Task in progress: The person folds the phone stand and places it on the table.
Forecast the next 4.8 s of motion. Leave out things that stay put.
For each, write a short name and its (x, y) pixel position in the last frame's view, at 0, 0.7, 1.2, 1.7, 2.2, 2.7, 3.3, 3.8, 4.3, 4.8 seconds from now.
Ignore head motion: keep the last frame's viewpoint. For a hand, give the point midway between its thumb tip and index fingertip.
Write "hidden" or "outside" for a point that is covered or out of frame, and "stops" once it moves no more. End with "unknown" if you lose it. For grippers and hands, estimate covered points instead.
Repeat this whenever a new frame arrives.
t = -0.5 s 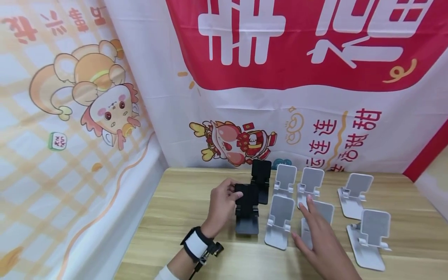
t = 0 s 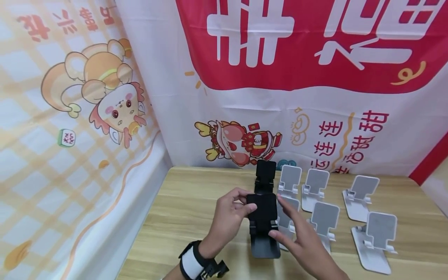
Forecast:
black folding phone stand: (263, 224) (271, 237) (270, 237) (273, 231) (276, 234) (271, 232) (256, 215) (250, 209) (259, 216) (260, 216)
left hand: (251, 199) (263, 208) (258, 207) (254, 221) (262, 234) (259, 230) (247, 213) (238, 206) (244, 210) (244, 210)
right hand: (268, 211) (263, 220) (264, 218) (267, 214) (272, 212) (277, 200) (257, 217) (250, 218) (262, 208) (264, 209)

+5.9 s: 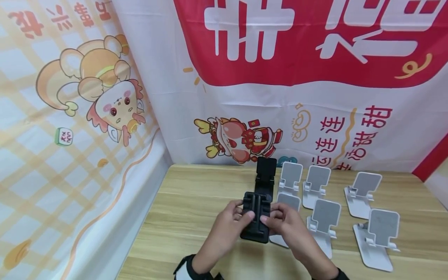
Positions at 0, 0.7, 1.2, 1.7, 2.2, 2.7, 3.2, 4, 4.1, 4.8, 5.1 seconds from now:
black folding phone stand: (256, 216) (225, 216) (178, 219) (177, 220) stops
white folding phone stand: (287, 216) (287, 216) (287, 216) (282, 226) (267, 239) (269, 230) (267, 234) (263, 237) (258, 232) (246, 219) (252, 221)
left hand: (246, 206) (217, 214) (175, 223) (176, 217) (250, 224) (254, 225) (255, 224) (248, 215) (245, 211) (237, 203) (241, 208)
right hand: (259, 212) (250, 209) (279, 197) (280, 199) (265, 199) (261, 193) (259, 197) (255, 197) (251, 203) (254, 198) (259, 204)

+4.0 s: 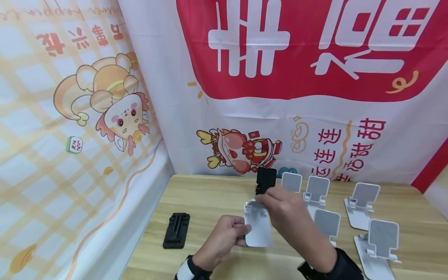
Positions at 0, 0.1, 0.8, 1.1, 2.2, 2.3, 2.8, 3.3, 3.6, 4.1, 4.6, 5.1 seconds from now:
white folding phone stand: (258, 222) (254, 218) (246, 209) (251, 214) (255, 217) (254, 216) (253, 215) (242, 215) (214, 217) (206, 223) (205, 224) (199, 226)
white folding phone stand: (326, 231) (326, 231) (326, 231) (326, 231) (326, 231) (326, 231) (326, 231) (326, 231) (326, 231) (319, 239) (317, 237) (315, 236)
left hand: (248, 223) (246, 218) (237, 210) (241, 215) (243, 215) (244, 213) (252, 221) (238, 224) (213, 227) (204, 234) (202, 233) (224, 209)
right hand: (255, 203) (251, 209) (254, 204) (258, 211) (258, 215) (258, 215) (255, 220) (261, 213) (294, 207) (315, 212) (316, 213) (312, 210)

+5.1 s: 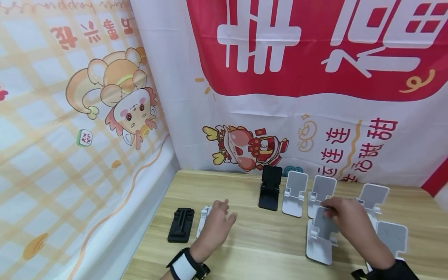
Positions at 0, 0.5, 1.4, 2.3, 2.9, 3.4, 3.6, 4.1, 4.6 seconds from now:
white folding phone stand: (322, 235) (285, 230) (276, 215) (269, 219) (256, 208) (256, 207) (259, 212) stops
left hand: (229, 206) (269, 231) (265, 224) (257, 226) (246, 209) (244, 207) (247, 209) stops
right hand: (318, 209) (287, 201) (270, 199) (268, 196) (253, 224) (261, 200) (267, 198) (264, 205) (264, 206)

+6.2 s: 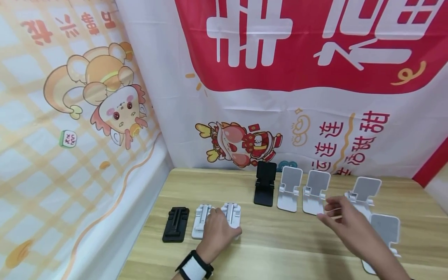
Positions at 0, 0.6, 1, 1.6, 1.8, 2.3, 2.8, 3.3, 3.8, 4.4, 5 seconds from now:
white folding phone stand: (232, 219) (228, 222) (226, 222) (225, 228) stops
white folding phone stand: (383, 241) (377, 243) (374, 242) (370, 241) (346, 233) (282, 239) (277, 234) (278, 236) (272, 233) (265, 231) (257, 218)
left hand: (228, 223) (226, 227) (226, 221) (236, 213) (249, 214) (265, 237) (262, 234) (264, 234) (259, 230) (252, 221) (242, 211)
right hand: (317, 206) (368, 228) unknown

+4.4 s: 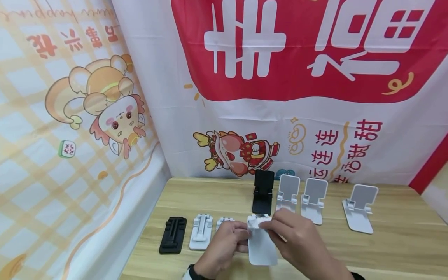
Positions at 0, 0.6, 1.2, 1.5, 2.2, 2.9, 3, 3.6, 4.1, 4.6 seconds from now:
white folding phone stand: (262, 239) (254, 226) (260, 231) (263, 230) (261, 231) (258, 224) (256, 224) (260, 234) (258, 236) (254, 241)
left hand: (250, 230) (239, 219) (245, 222) (245, 219) (250, 222) (258, 226) (255, 226) (259, 237) (258, 239) (241, 249)
right hand: (259, 233) (248, 251) (262, 223) (265, 223) (264, 227) (261, 225) (265, 223) (277, 219) (267, 192) (258, 171)

